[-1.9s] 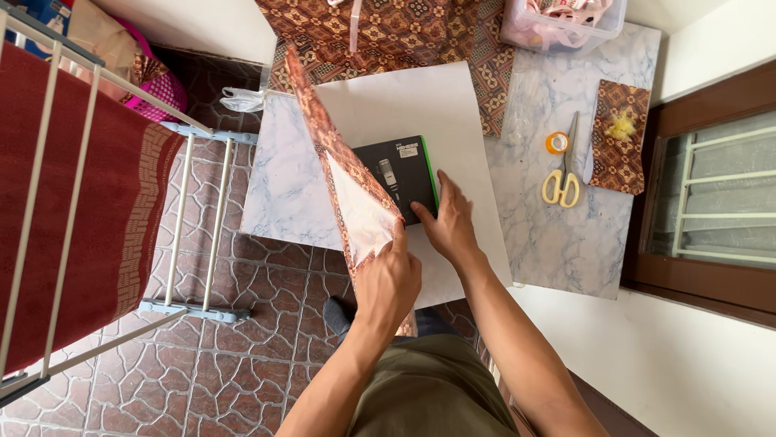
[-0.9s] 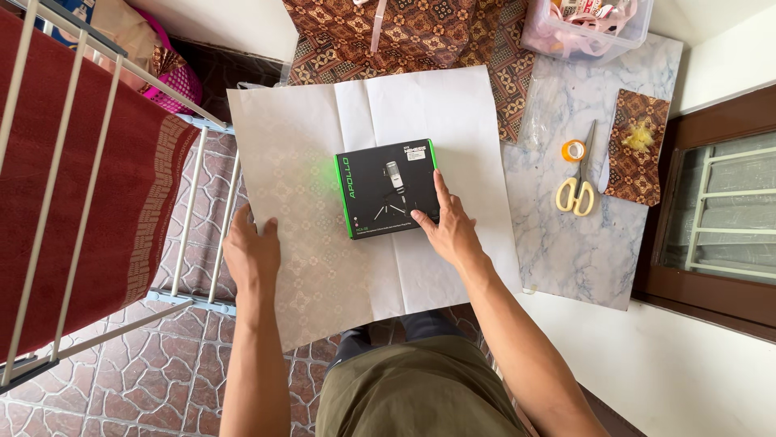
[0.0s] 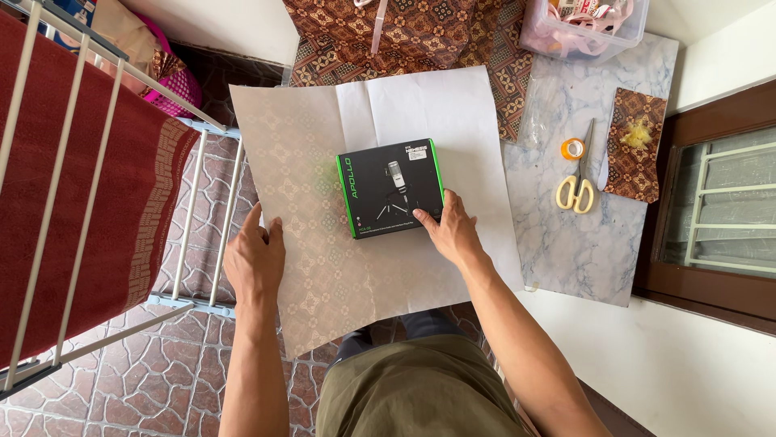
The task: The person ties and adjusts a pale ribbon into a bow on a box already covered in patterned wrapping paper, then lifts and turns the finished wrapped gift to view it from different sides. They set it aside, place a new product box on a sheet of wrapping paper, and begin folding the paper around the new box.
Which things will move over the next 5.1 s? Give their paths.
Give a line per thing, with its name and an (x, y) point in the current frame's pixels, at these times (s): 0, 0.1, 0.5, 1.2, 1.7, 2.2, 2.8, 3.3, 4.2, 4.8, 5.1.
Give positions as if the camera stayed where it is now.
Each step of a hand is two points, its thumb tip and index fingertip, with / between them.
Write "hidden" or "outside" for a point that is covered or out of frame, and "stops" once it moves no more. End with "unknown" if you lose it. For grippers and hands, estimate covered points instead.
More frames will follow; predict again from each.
black and green microphone box: (390, 188) (391, 188) (391, 187) (390, 186) (390, 191) (386, 182) (385, 186) (383, 187) (407, 174) stops
brown batik wrapping paper sheet with white back: (376, 204) (376, 203) (377, 204) (374, 202) (373, 204) (375, 201) (375, 203) (405, 201) (401, 197) stops
left hand: (277, 221)/(255, 205) (282, 221)/(260, 204) (281, 223)/(260, 207) (279, 231)/(264, 216) (281, 236)/(262, 217) (279, 238)/(256, 216) (272, 241)/(259, 230) (336, 230)/(321, 195) (400, 222)/(386, 178) (369, 258)/(345, 249) (368, 291)/(368, 285)
right hand: (417, 212)/(442, 190) (418, 212)/(442, 191) (423, 205)/(445, 178) (429, 197)/(445, 161) (424, 203)/(440, 156) (398, 225)/(423, 173) (406, 219)/(418, 177) (407, 220)/(419, 180) (405, 210)/(420, 180) (390, 207)/(439, 161) (390, 208)/(437, 160)

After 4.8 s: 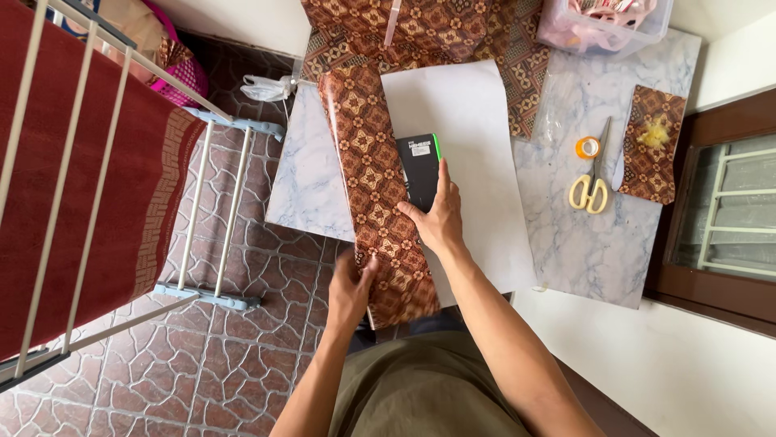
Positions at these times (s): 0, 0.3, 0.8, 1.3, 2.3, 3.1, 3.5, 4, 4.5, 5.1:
black and green microphone box: (417, 168) (415, 168) (414, 171) (419, 173) (420, 184) hidden hidden hidden hidden hidden
brown batik wrapping paper sheet with white back: (415, 192) (412, 192) (412, 196) (417, 195) (416, 197) (394, 204) stops
left hand: (375, 257)/(351, 246) (374, 289)/(374, 283) (360, 267)/(331, 237) (402, 203)/(387, 167) (400, 205)/(385, 169) (398, 211)/(385, 176) stops
right hand: (397, 205)/(448, 159) (397, 205)/(446, 158) (399, 211)/(446, 158) (409, 212)/(451, 164) (508, 192)/(511, 184) (416, 232)/(410, 210) (418, 235)/(410, 226) (433, 219)/(424, 207) (418, 227)/(414, 208) (416, 222)/(416, 207)

